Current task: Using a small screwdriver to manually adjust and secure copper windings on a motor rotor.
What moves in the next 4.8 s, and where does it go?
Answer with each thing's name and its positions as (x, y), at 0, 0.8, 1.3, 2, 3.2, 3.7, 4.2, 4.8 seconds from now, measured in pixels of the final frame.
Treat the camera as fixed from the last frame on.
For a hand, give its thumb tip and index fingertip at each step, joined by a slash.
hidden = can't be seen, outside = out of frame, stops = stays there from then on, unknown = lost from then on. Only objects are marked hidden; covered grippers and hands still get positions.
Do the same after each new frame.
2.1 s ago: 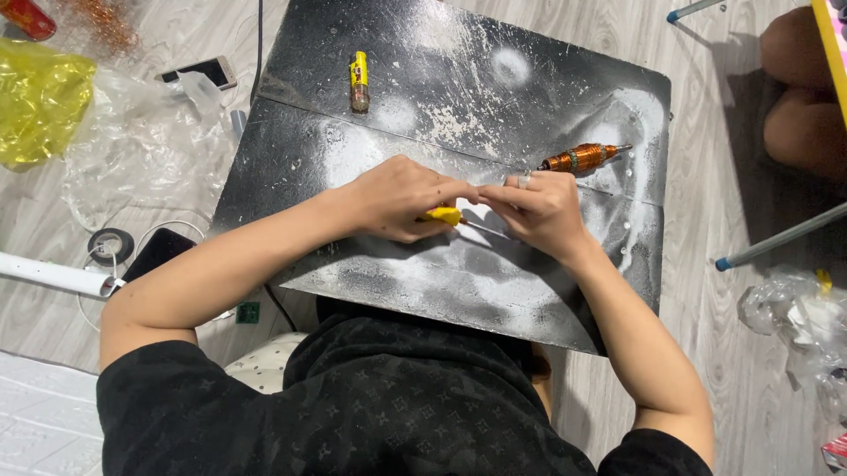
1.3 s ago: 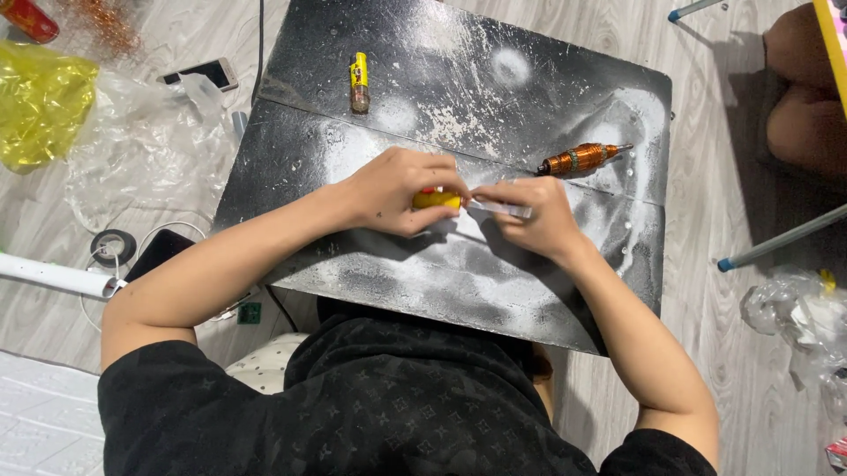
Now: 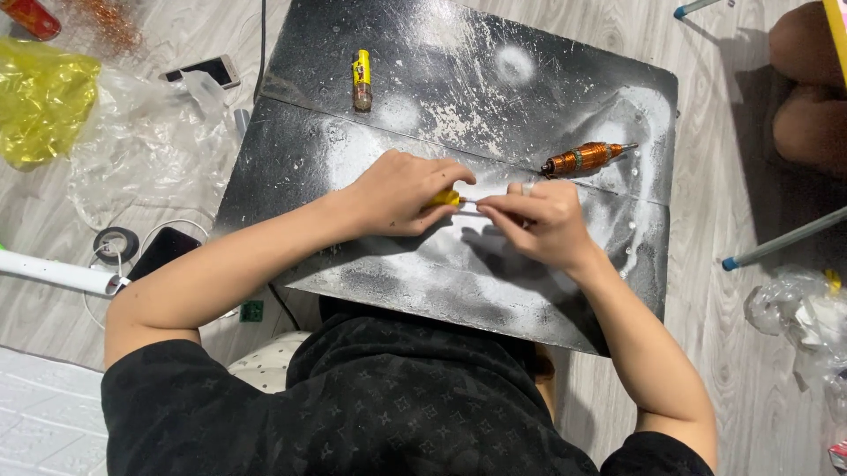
yellow and red handled screwdriver: (450, 198) (455, 225) (453, 186) (453, 212) (456, 213) (457, 197) (454, 196) (439, 199)
left hand: (452, 204)/(468, 176) (456, 236)/(477, 205) (459, 195)/(460, 178) (454, 218)/(468, 197) (459, 219)/(463, 209) (465, 193)/(453, 186) (347, 133)/(347, 94) (476, 23)/(459, 14)
right hand: (486, 206)/(483, 208) (490, 196)/(486, 197) (482, 213)/(481, 217) (491, 195)/(487, 198) (481, 197)/(480, 198) (479, 199)/(474, 203) (475, 208)/(470, 199) (456, 213)/(453, 213)

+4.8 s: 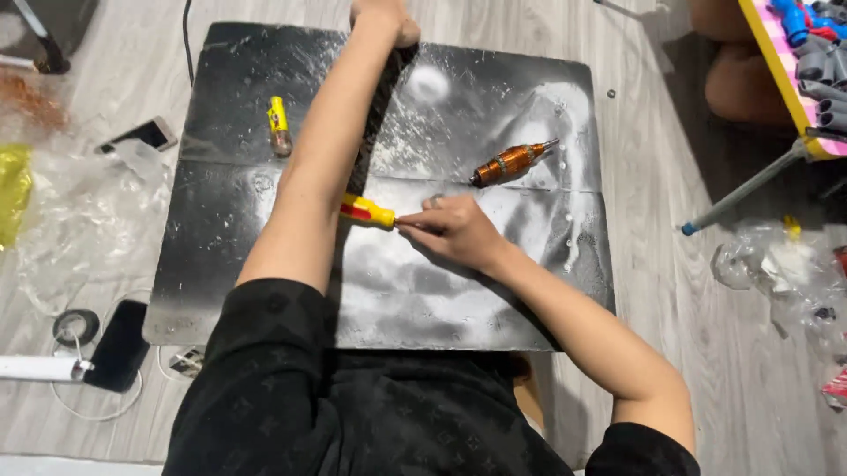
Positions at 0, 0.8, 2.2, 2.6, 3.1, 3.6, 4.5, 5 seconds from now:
yellow and red handled screwdriver: (384, 217) (390, 222) (391, 218) (399, 201) (408, 219) (408, 219) (411, 228) (396, 191)
left hand: (408, 33)/(391, 27) (411, 16)/(398, 38) (391, 228)/(397, 211) (400, 205)/(403, 193) (412, 224)/(416, 213) (411, 224)/(422, 200) (414, 236)/(421, 212) (398, 193)/(412, 178)
right hand: (404, 227)/(401, 228) (413, 229)/(407, 225) (413, 222)/(410, 220) (418, 207)/(418, 212) (430, 195)/(430, 195) (434, 183)/(440, 188) (438, 194)/(437, 200) (434, 207)/(433, 212)

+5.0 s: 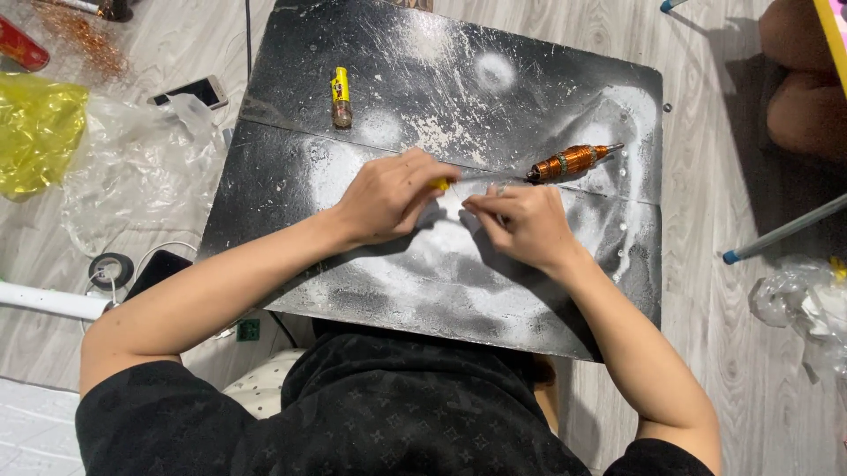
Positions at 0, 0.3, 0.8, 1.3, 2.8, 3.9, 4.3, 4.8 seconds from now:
yellow and red handled screwdriver: (441, 184) (448, 215) (446, 206) (437, 168) (434, 161) (431, 159) (448, 232) (442, 238)
left hand: (443, 187)/(458, 173) (446, 222)/(467, 194) (443, 211)/(460, 198) (436, 171)/(445, 156) (433, 161)/(448, 142) (431, 163)/(449, 171) (450, 236)/(472, 197) (449, 246)/(455, 237)
right hand: (475, 204)/(473, 210) (490, 184)/(487, 191) (483, 198)/(474, 196) (470, 202)/(470, 213) (466, 219)/(467, 225) (471, 205)/(475, 214) (486, 183)/(486, 186) (480, 202)/(489, 204)

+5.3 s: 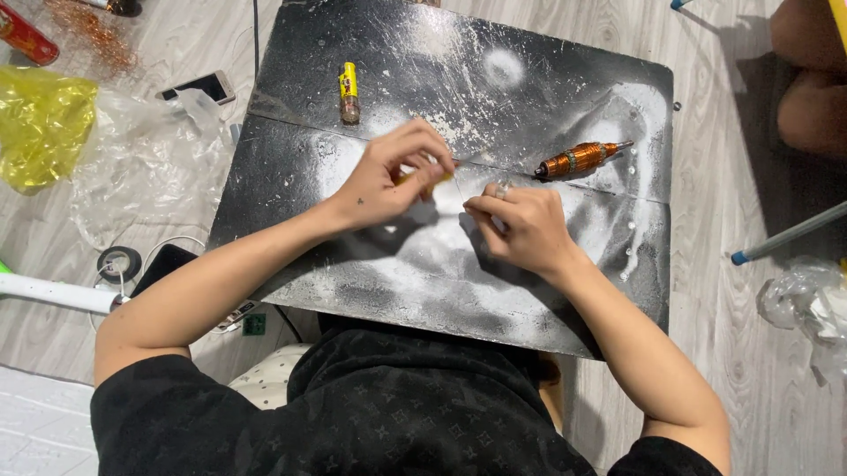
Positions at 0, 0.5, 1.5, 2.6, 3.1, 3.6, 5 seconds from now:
yellow and red handled screwdriver: (439, 173) (448, 247) (445, 232) (429, 189) (444, 249) (421, 168) (440, 219)
left hand: (443, 165)/(452, 169) (453, 251)/(467, 243) (453, 235)/(458, 229) (446, 190)/(448, 182) (445, 242)/(475, 189) (442, 170)/(442, 163) (444, 209)/(447, 206)
right hand: (479, 203)/(476, 211) (499, 182)/(500, 183) (505, 172)/(505, 174) (507, 176)/(512, 185) (493, 190)/(493, 191) (513, 173)/(514, 184) (480, 199)/(483, 203)

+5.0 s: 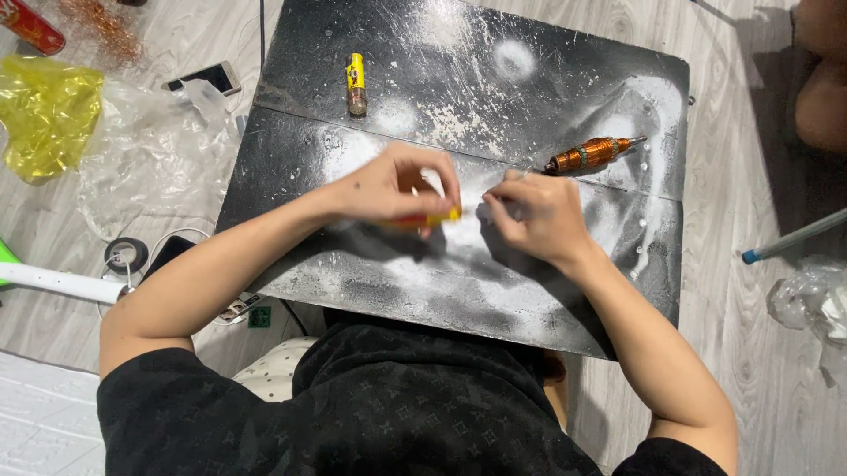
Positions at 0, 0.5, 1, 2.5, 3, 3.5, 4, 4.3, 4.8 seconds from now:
yellow and red handled screwdriver: (447, 214) (447, 234) (443, 204) (447, 239) (451, 208) (447, 243) (439, 159) (450, 241) (446, 224)
left hand: (452, 204)/(455, 201) (458, 231)/(467, 233) (448, 189)/(455, 192) (457, 245)/(465, 242) (458, 195)/(462, 188) (461, 241)/(473, 235) (442, 147)/(447, 145) (459, 237)/(461, 236) (463, 223)/(468, 219)
right hand: (488, 195)/(491, 198) (511, 184)/(508, 185) (485, 199)/(488, 204) (498, 183)/(504, 188) (482, 206)/(480, 205) (499, 186)/(497, 186) (483, 199)/(484, 204) (494, 182)/(496, 185) (510, 178)/(514, 184)

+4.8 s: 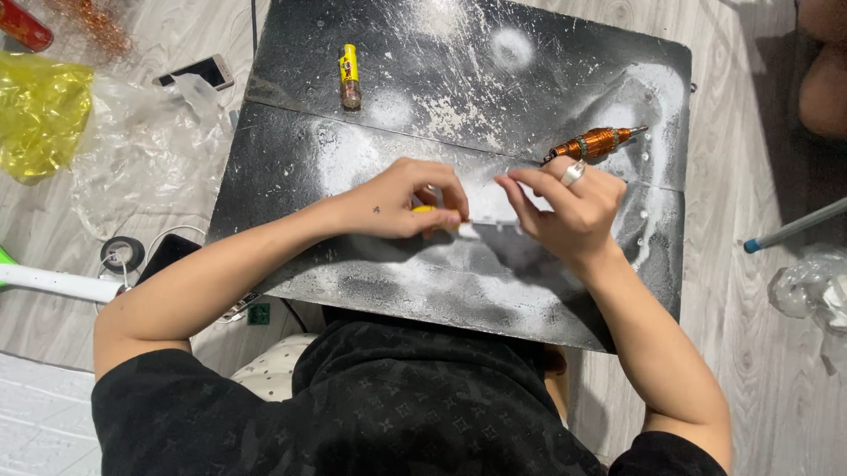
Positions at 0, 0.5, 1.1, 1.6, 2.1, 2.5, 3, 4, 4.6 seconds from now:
yellow and red handled screwdriver: (443, 218) (447, 206) (448, 227) (448, 187) (449, 240) (427, 143) (449, 244) (450, 246) (438, 157)
left hand: (460, 218)/(466, 213) (454, 190)/(458, 190) (468, 228)/(469, 226) (451, 168)/(459, 165) (463, 237)/(474, 232) (431, 128)/(438, 125) (458, 247)/(466, 248) (458, 240)/(472, 219) (439, 140)/(448, 140)
right hand: (508, 171)/(512, 176) (479, 195)/(479, 196) (497, 173)/(514, 185) (479, 191)/(479, 190) (501, 178)/(500, 178) (494, 186)/(494, 191) (500, 170)/(498, 172) (493, 176)/(491, 178) (479, 193)/(481, 205)

